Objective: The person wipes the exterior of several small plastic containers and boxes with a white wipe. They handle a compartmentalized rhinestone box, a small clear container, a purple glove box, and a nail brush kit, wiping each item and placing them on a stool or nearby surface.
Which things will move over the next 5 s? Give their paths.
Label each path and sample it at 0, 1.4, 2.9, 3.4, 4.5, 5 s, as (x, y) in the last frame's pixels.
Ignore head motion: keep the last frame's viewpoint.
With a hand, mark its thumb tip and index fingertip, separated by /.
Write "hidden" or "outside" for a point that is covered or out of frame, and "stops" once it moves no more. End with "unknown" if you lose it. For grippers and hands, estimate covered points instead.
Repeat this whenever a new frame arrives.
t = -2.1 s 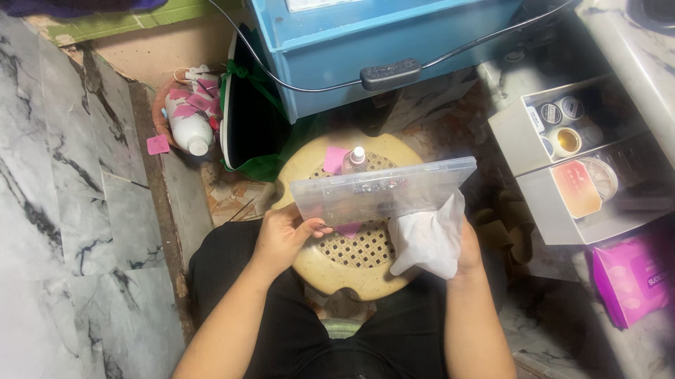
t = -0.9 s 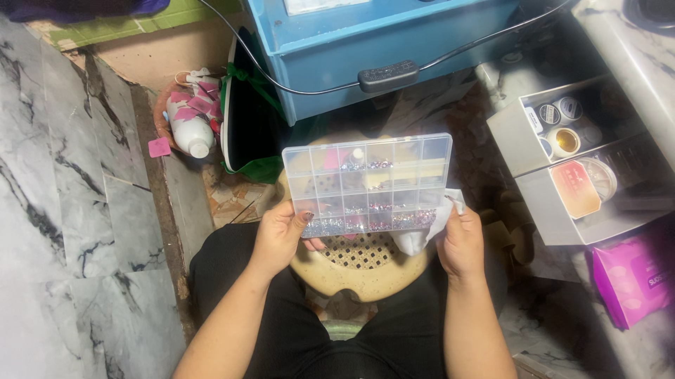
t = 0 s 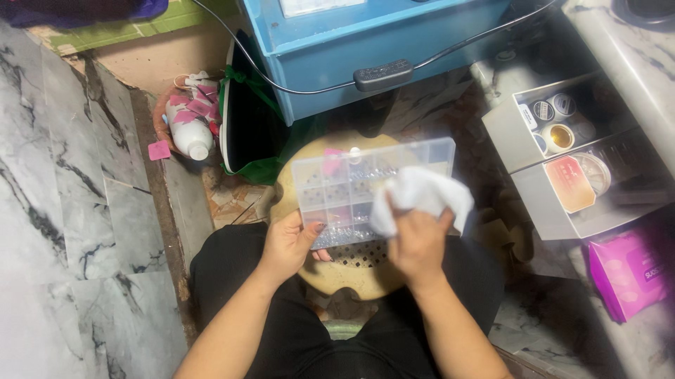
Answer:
clear compartment rhinestone box: (369, 193) (421, 249) (646, 291) (642, 277) stops
white wipe: (422, 195) hidden outside (668, 356) outside (419, 194)
magenta wipes pack: (631, 272) (631, 272) outside outside outside hidden
left hand: (320, 224)/(330, 220) (358, 255)/(362, 232) (566, 274)/(618, 262) (568, 312)/(580, 297) (466, 302)/(460, 284) (348, 188)/(341, 164)
right hand: (400, 224)/(395, 189) (469, 218)/(456, 186) outside outside (602, 363)/(633, 336) (423, 192)/(420, 181)

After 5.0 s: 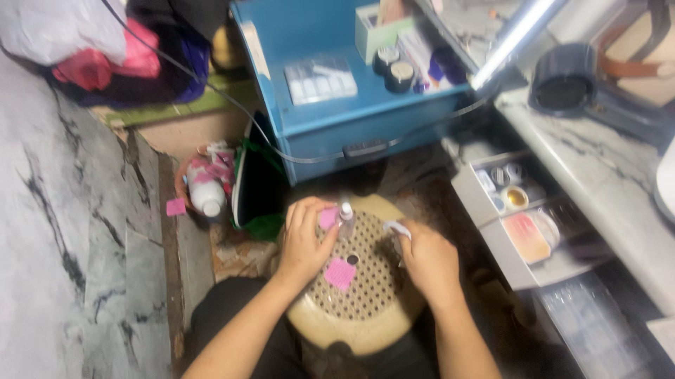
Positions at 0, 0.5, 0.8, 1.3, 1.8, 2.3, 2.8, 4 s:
white wipe: (398, 232) (396, 256) (386, 245) (384, 246) (379, 241) (378, 251) (410, 237) (324, 229)
small clear case with white and dark contents: (320, 80) (320, 80) (320, 80) (320, 80) (337, 82) (374, 11) (293, 193) (307, 186)
left hand: (336, 227)/(329, 207) (328, 232)/(322, 219) (337, 221)/(330, 210) (300, 119)/(314, 81) (313, 121)/(326, 60) (320, 92)/outside (289, 243)/(328, 161) (302, 215)/(355, 213)
right hand: (400, 230)/(398, 221) (415, 227)/(399, 227) (415, 221)/(394, 221) (413, 225)/(393, 224) (407, 223)/(386, 222) (405, 232)/(390, 225) (451, 225)/(421, 212) (298, 296)/(296, 261)

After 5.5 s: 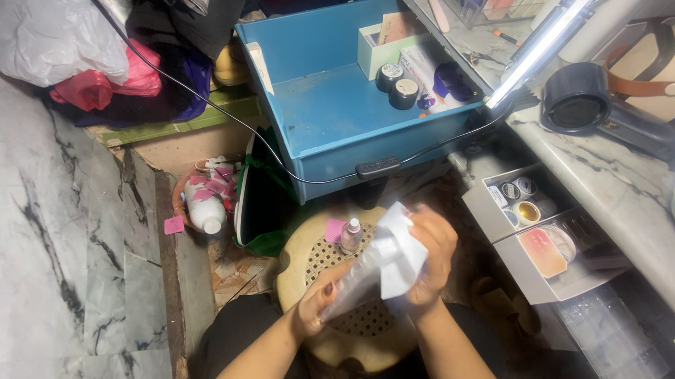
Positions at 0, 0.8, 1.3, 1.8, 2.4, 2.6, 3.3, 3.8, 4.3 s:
white wipe: (395, 251) (419, 215) (414, 279) (423, 276) (328, 265) (337, 249) (364, 277) (352, 286) (400, 240)
small clear case with white and dark contents: (356, 279) (359, 273) (343, 237) (326, 228) (351, 219) (358, 211) (314, 248) (313, 237) (357, 261)
left hand: (327, 282)/(369, 265) (324, 275)/(366, 262) (298, 234)/(358, 222) (279, 230)/(337, 209) (310, 253)/(351, 234) (329, 268)/(358, 247) (311, 276)/(290, 213) (325, 278)/(282, 214) (359, 295)/(312, 230)
right hand: (386, 258)/(409, 227) (366, 290)/(388, 243) (402, 285)/(418, 246) (439, 249)/(430, 241) (329, 317)/(318, 285) (335, 291)/(328, 249) (369, 285)/(352, 257) (359, 302)/(365, 272) (393, 291)/(388, 243)

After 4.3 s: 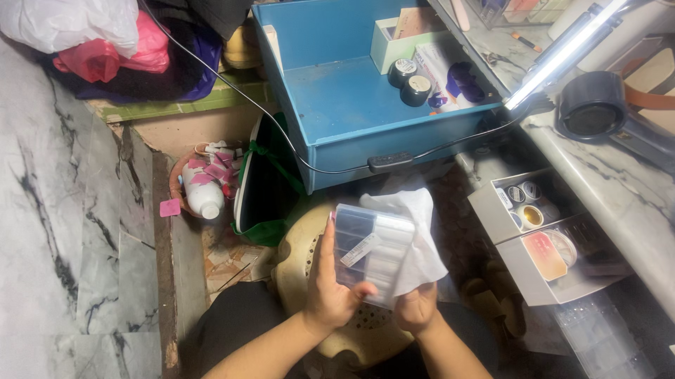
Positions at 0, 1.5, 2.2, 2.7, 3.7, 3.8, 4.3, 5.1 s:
white wipe: (415, 234) (395, 257) (424, 232) (379, 244) (345, 274) (340, 282) (347, 259) (405, 244)
small clear case with white and dark contents: (371, 253) (385, 244) (387, 276) (356, 297) (318, 232) (313, 231) (310, 247) (360, 311)
left hand: (374, 286)/(328, 219) (371, 284)/(385, 239) (370, 298)/(391, 250) (366, 270)/(381, 248) (300, 248)/(298, 203) (291, 239)/(298, 212) (283, 233)/(331, 220) (356, 261)/(404, 268)
right hand: (405, 284)/(400, 236) (372, 297)/(380, 260) (415, 260)/(420, 232) (361, 304)/(360, 270) (354, 315)/(345, 287) (348, 320)/(338, 296) (340, 302)/(328, 294) (390, 298)/(394, 258)

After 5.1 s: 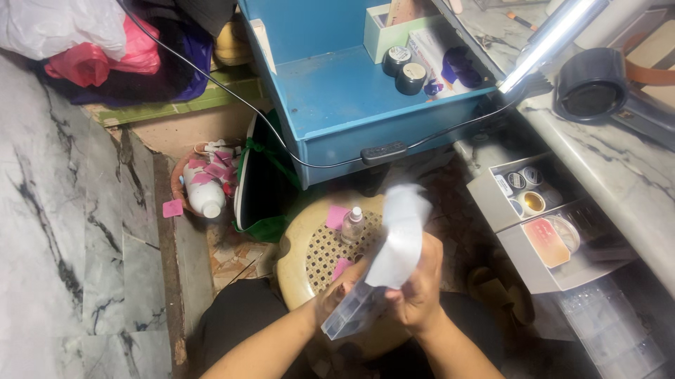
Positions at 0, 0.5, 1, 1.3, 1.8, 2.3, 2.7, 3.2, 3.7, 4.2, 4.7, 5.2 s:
white wipe: (400, 237) (417, 302) (351, 241) (359, 237) (343, 255) (390, 244) (459, 223) (425, 297) (435, 211) (605, 359) (488, 376) (430, 307)
small clear case with white and dark contents: (356, 305) (378, 268) (327, 273) (327, 268) (298, 254) (346, 263) (402, 285) (383, 260) (378, 244) (411, 257) (529, 325) (606, 328)
left hand: (353, 256)/(402, 262) (309, 251)/(362, 208) (327, 259)/(364, 245) (320, 264)/(353, 243) (271, 271)/(278, 182) (335, 309)/(281, 201) (393, 332)/(359, 269) (391, 314)/(342, 252) (390, 285)/(343, 259) (421, 313)/(371, 248) (505, 346)/(483, 309) (587, 378)/(589, 315)
right hand: (385, 292)/(390, 251) (387, 321)/(421, 318) (338, 298)/(330, 264) (345, 292)/(339, 249) (355, 283)/(350, 243) (395, 246)/(388, 232) (464, 225)/(463, 217) (430, 226)/(418, 220) (440, 222)/(439, 206) (485, 314)/(498, 293) (491, 351)/(508, 324) (449, 331)/(453, 309)

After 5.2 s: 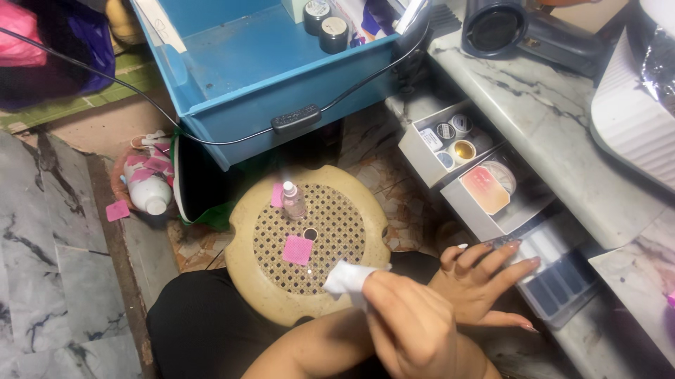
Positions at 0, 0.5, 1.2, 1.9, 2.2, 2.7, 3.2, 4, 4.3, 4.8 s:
white wipe: (348, 281) (388, 256) (367, 201) (340, 203) (343, 202) (347, 199) (346, 212) (353, 214) (354, 215) (362, 199)
pale green open box: (298, 8) (298, 8) (298, 8) outside outside outside outside (303, 13) outside outside
left hand: (534, 325)/(530, 264) (414, 293)/(419, 271) (321, 141)/(320, 136) (291, 43)/(301, 13) (310, 27)/outside outside outside (278, 33)/(275, 28) (286, 11)/(279, 7) (213, 92)/(188, 99)
right hand: (373, 302)/(367, 280) (407, 248)/(410, 229) (396, 188)/(374, 174) (366, 199)/(355, 182) (367, 199)/(359, 184) (370, 197)/(362, 181) (370, 209)/(358, 192) (379, 209)/(362, 196) (378, 205)/(363, 192) (395, 182)/(376, 176)

